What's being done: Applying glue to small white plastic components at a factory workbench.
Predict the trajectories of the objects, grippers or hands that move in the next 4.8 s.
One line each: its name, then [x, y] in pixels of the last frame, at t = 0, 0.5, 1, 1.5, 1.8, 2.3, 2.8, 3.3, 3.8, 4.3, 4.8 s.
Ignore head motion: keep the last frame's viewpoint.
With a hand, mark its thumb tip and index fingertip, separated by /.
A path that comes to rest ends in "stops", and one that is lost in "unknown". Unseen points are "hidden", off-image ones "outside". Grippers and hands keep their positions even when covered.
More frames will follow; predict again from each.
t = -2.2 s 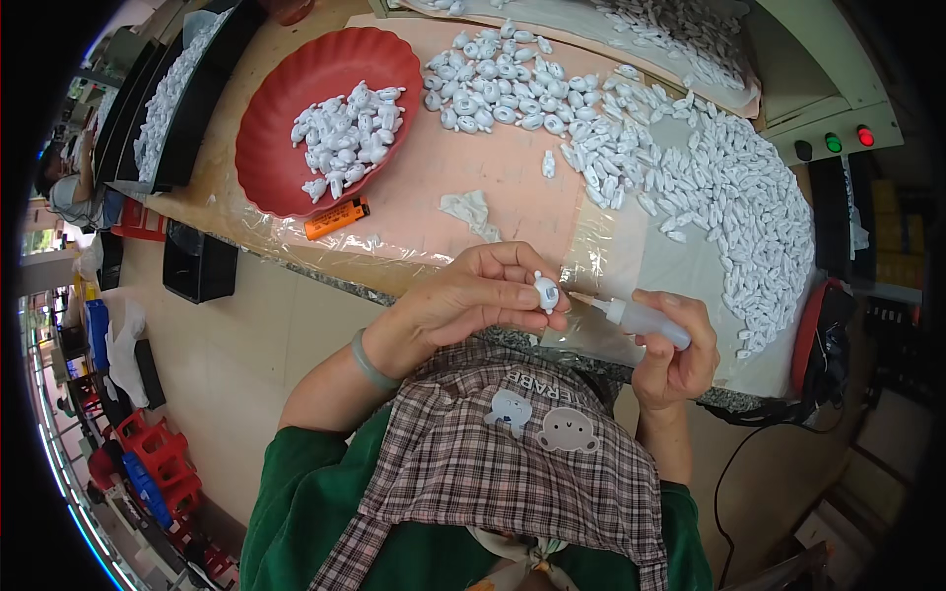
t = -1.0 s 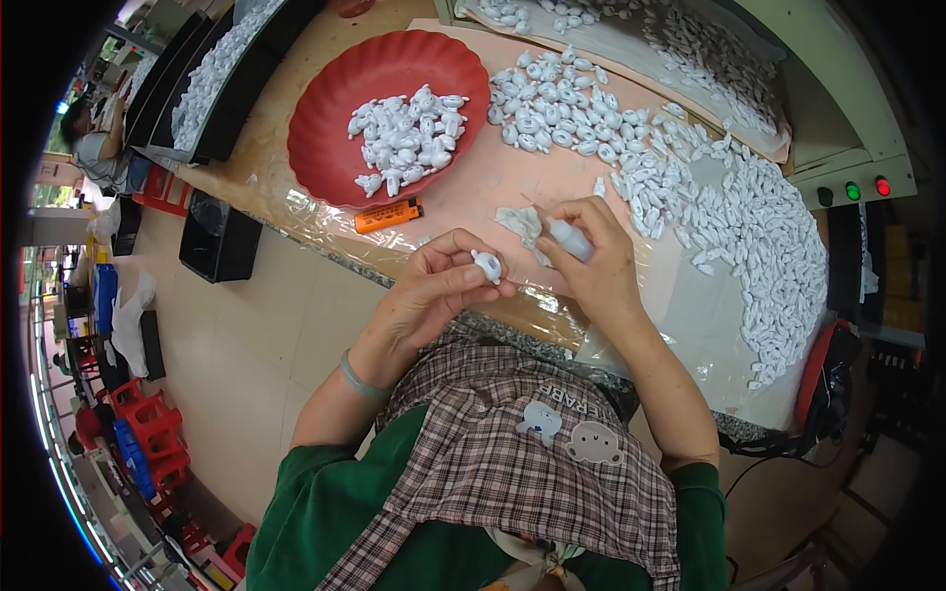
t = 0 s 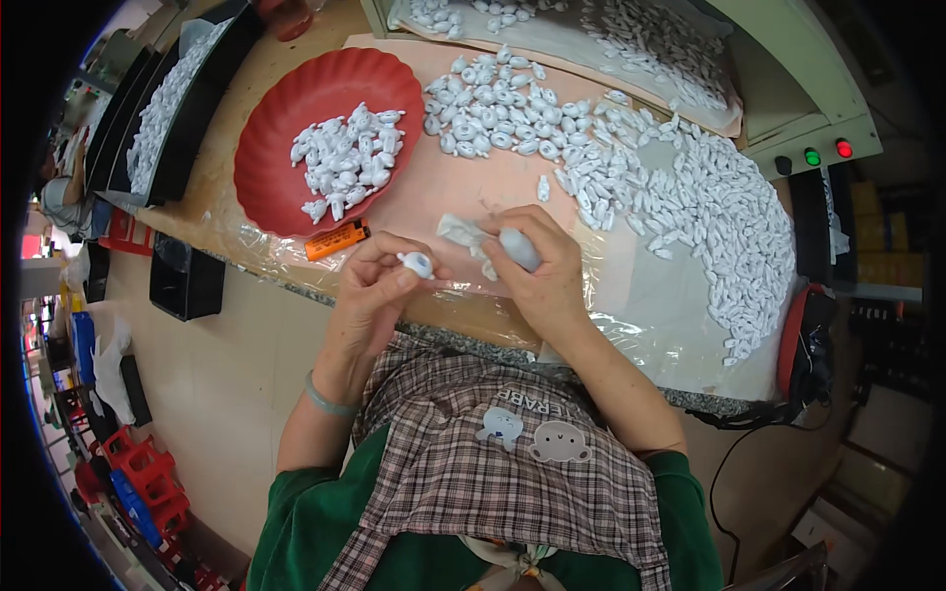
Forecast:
translucent glue bottle: [517, 247] [571, 201] [567, 214] [562, 265] [562, 284] [578, 302] [574, 321] [568, 346] [569, 366] stops
crumpled white tissue: [466, 236] [442, 231] stops
rounded white plastic part: [418, 264] [444, 266] [460, 275] [490, 280] [488, 277] [492, 280] [503, 299] [510, 324] [512, 343] [512, 348] [512, 353]
slender white plastic part: [542, 188] [547, 192] [530, 214] [518, 278] [515, 288] [530, 284] [524, 304] [528, 324] [530, 344] [530, 345] [531, 353]
left hand: [412, 272]/[418, 254] [436, 272]/[442, 251] [454, 281]/[459, 264] [482, 286]/[492, 268] [476, 278]/[490, 268] [481, 281]/[494, 270] [499, 313]/[505, 285] [506, 336]/[512, 312] [506, 360]/[514, 335] unknown
right hand: [485, 249]/[489, 233] [562, 200]/[565, 179] [544, 215]/[545, 199] [530, 267]/[528, 267] [526, 285]/[524, 282] [539, 292]/[538, 277] [532, 313]/[538, 298] [528, 327]/[535, 315] [528, 346]/[535, 335] [527, 347]/[536, 335] [528, 355]/[536, 342]

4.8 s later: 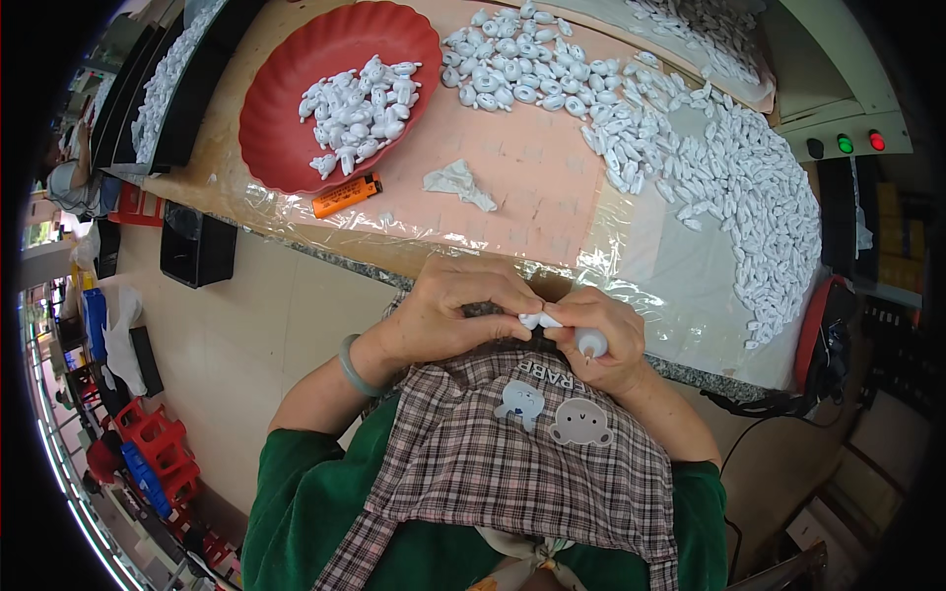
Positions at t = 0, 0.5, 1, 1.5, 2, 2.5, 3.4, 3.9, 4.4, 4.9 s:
translucent glue bottle: [591, 343] [592, 336] [607, 299] [616, 292] [610, 291] [603, 291] [654, 273] [683, 283] [674, 303] [668, 303]
rounded white plastic part: [529, 319] [531, 312] [529, 266] [496, 231] hidden hidden hidden hidden hidden hidden
slender white plastic part: [550, 321] [551, 314] [551, 270] [506, 213] hidden hidden hidden hidden hidden hidden
rounded white plastic part: hidden hidden hidden hidden hidden hidden [560, 243] [566, 256] stops
left hand: [525, 336]/[533, 310] [527, 328]/[534, 304] [526, 285]/[536, 253] [476, 220]/[503, 204] [453, 130]/[463, 92] [478, 116]/[490, 105] [549, 244]/[574, 225] [553, 255]/[577, 245] stops
right hand: [546, 323]/[556, 309] [548, 317]/[557, 302] [562, 286]/[570, 254] [576, 283]/[582, 259] [574, 286]/[582, 266] [573, 282]/[578, 262] [647, 274]/[645, 248] [686, 288]/[700, 244] [688, 321]/[702, 260] [676, 320]/[693, 263]

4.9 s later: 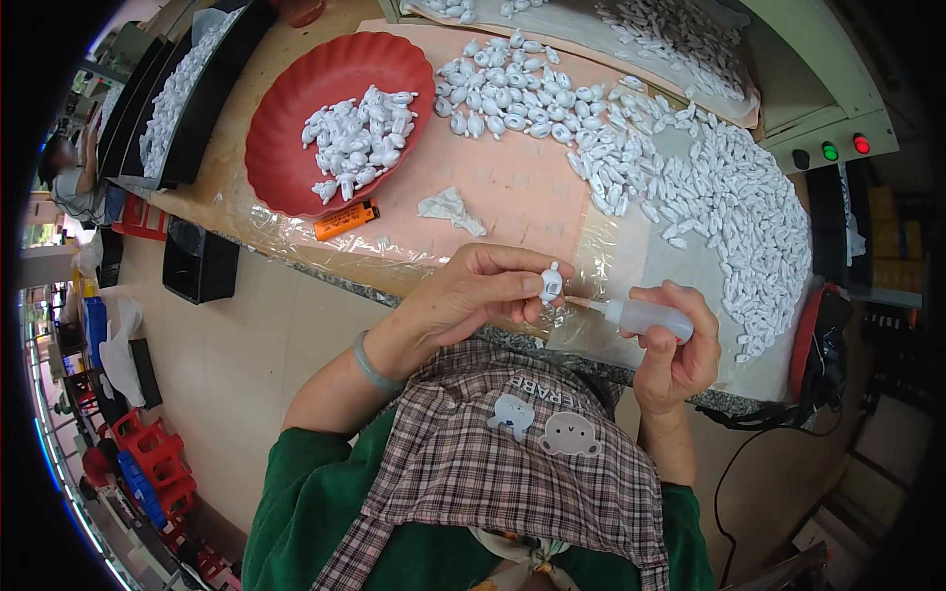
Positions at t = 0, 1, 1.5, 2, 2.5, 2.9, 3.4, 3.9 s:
translucent glue bottle: [647, 318] [644, 324] [633, 333] [632, 333] [626, 332] [636, 326] [719, 282] [689, 255]
right hand: [654, 334]/[671, 279] [647, 344]/[669, 294] [619, 351]/[653, 307] [621, 351]/[652, 308] [614, 351]/[646, 309] [630, 339]/[658, 301] [698, 269]/[713, 250] [685, 250]/[690, 235]

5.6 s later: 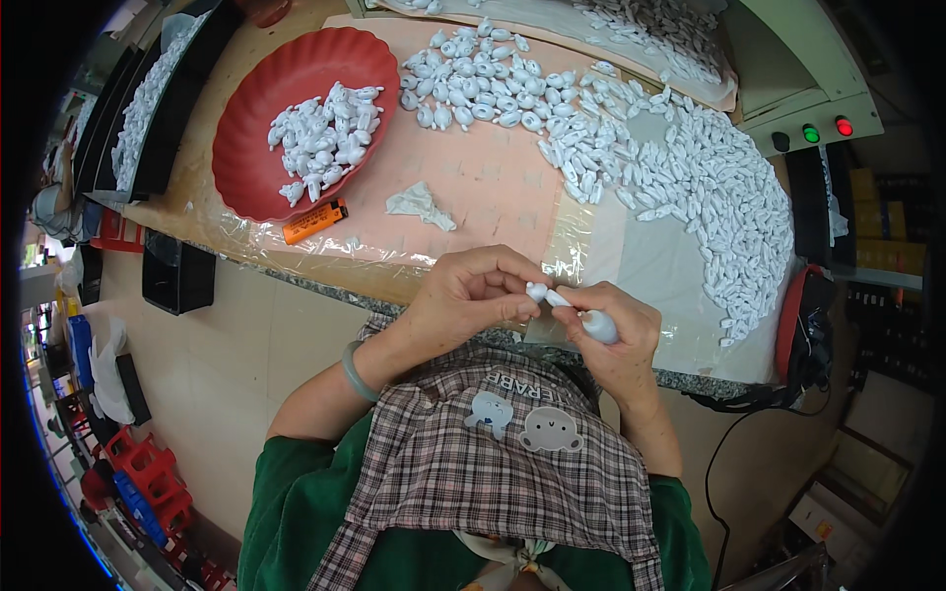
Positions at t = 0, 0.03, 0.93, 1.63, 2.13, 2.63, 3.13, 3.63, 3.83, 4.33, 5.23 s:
translucent glue bottle: [599, 325] [597, 325] [586, 359] [585, 359] [583, 347] [588, 332] [596, 322] [581, 330] [577, 333] [576, 308] [588, 311]
rounded white plastic part: [537, 291] [536, 291] [531, 331] [530, 330] [531, 308] [519, 279] [507, 269] [522, 295] [522, 300] [498, 267] hidden
slender white plastic part: [557, 298] [557, 299] [549, 333] [549, 333] [550, 314] [537, 288] [515, 253] [542, 297] [541, 303] [516, 264] hidden
left hand: [531, 304]/[542, 275] [532, 306]/[543, 277] [527, 343]/[537, 320] [527, 343]/[534, 319] [524, 323]/[536, 296] [515, 296]/[529, 266] [483, 255]/[506, 235] [519, 307]/[532, 277] [518, 310]/[530, 280] [486, 270]/[494, 243] [523, 132]/[536, 122]
right hand: [558, 310]/[568, 290] [557, 311]/[566, 291] [543, 338]/[555, 323] [543, 336]/[554, 324] [546, 318]/[557, 299] [549, 305]/[564, 275] [562, 297]/[573, 273] [541, 307]/[551, 287] [539, 306]/[551, 293] [535, 292]/[547, 268] [562, 300]/[567, 278]

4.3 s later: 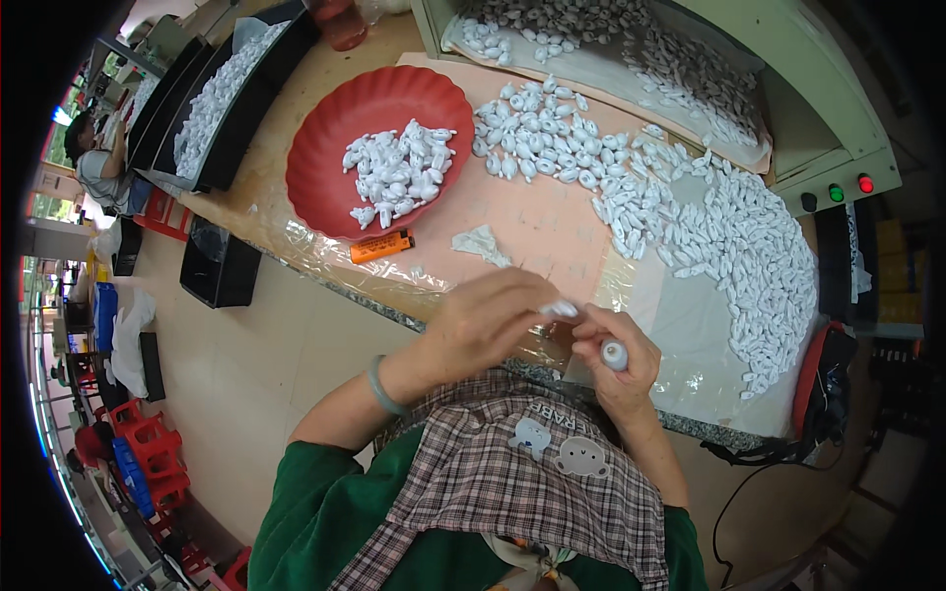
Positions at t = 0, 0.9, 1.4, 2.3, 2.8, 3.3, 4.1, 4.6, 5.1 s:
translucent glue bottle: [613, 353] [623, 357] [639, 344] [630, 354] [682, 341] [674, 359] [669, 363] [668, 370] [654, 378]
rounded white plastic part: hidden hidden [579, 241] [584, 310] [583, 320] [585, 328] [584, 336] [582, 339] [574, 326]
left hand: [539, 311]/[550, 289] [580, 188]/[592, 180] [577, 255]/[589, 231] [580, 312]/[594, 303] [571, 323]/[591, 307] [571, 326]/[591, 312] [571, 332]/[593, 320] [571, 336]/[591, 328] [566, 329]/[578, 318]
right hand: [578, 336]/[592, 315] [601, 346]/[607, 326] [609, 338]/[618, 319] [617, 350]/[631, 322] [676, 345]/[696, 313] [686, 374]/[698, 322] [680, 376]/[690, 330] [673, 389]/[693, 341] [644, 396]/[675, 356]

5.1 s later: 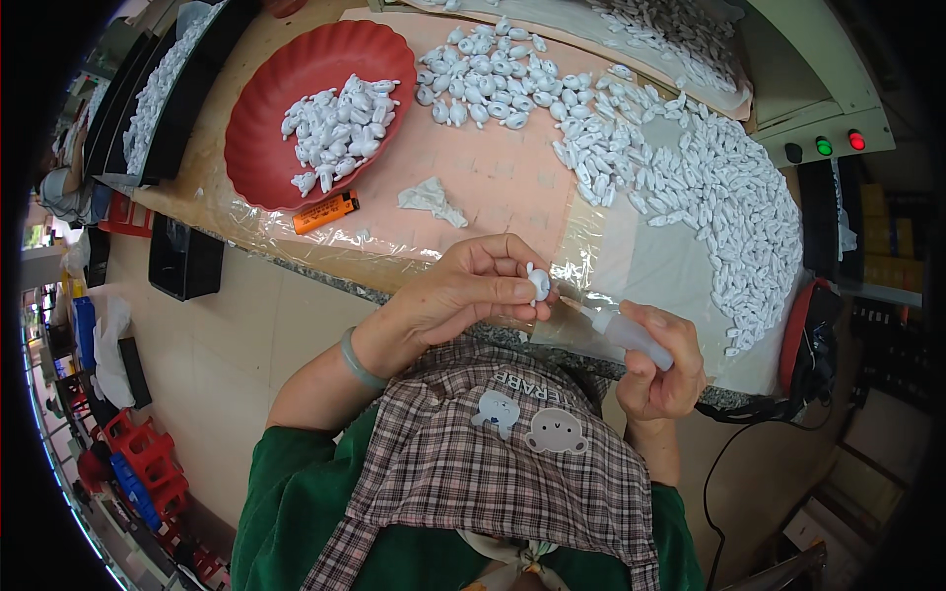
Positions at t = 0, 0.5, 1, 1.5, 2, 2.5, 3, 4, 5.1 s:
translucent glue bottle: [633, 338] [674, 277] [626, 221] [623, 215] [582, 207] [588, 279] [581, 296] [584, 340] [582, 326]
rounded white plastic part: [538, 282] [531, 275] [526, 273] [513, 270] [510, 267] [507, 263] [519, 286] [521, 319] [524, 306]
slender white plastic part: hidden hidden hidden [583, 203] [564, 197] [538, 273] [536, 291] [533, 327] [535, 314]
left hand: [529, 286]/[542, 273] [523, 280]/[536, 263] [515, 276]/[530, 261] [503, 270]/[516, 255] unknown
right hand: [622, 360]/[655, 313] [671, 281]/[687, 250] [607, 212]/[613, 195] [604, 207]/[608, 195] [568, 204]/[584, 189] [542, 278]/[546, 264] [535, 298]/[549, 288] [530, 334]/[546, 323] [531, 323]/[548, 314]

